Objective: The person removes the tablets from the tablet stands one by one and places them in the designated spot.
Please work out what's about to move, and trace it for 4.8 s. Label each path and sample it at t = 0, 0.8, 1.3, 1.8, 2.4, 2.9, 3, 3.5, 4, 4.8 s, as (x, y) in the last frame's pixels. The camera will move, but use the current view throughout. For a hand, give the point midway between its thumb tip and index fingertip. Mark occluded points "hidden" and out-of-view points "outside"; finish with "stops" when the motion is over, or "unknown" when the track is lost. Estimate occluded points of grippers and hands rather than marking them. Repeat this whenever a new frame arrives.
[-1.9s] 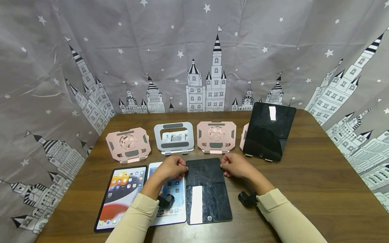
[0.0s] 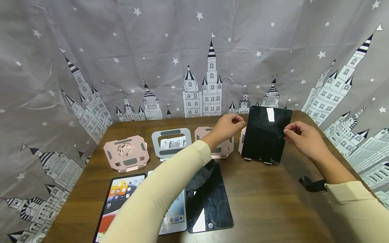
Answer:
black tablet: (266, 135) (267, 135) (267, 136) (267, 136) (268, 136) (267, 136) (267, 138) (264, 147) (260, 160) (254, 180)
left hand: (245, 123) (251, 115) (251, 116) (251, 117) (251, 118) (247, 121) (247, 121) (243, 130) (239, 143) (230, 161)
right hand: (287, 130) (292, 123) (291, 123) (292, 125) (293, 125) (293, 125) (292, 125) (289, 131) (282, 142) (269, 158)

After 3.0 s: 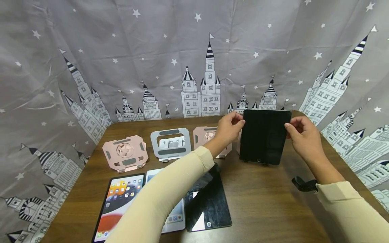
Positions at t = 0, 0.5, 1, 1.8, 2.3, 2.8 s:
black tablet: (264, 137) (261, 146) (258, 160) (252, 180) (248, 186) (249, 191)
left hand: (245, 121) (241, 129) (237, 143) (228, 161) (224, 169) (219, 176)
right hand: (289, 125) (286, 131) (279, 141) (267, 158) (262, 164) (259, 171)

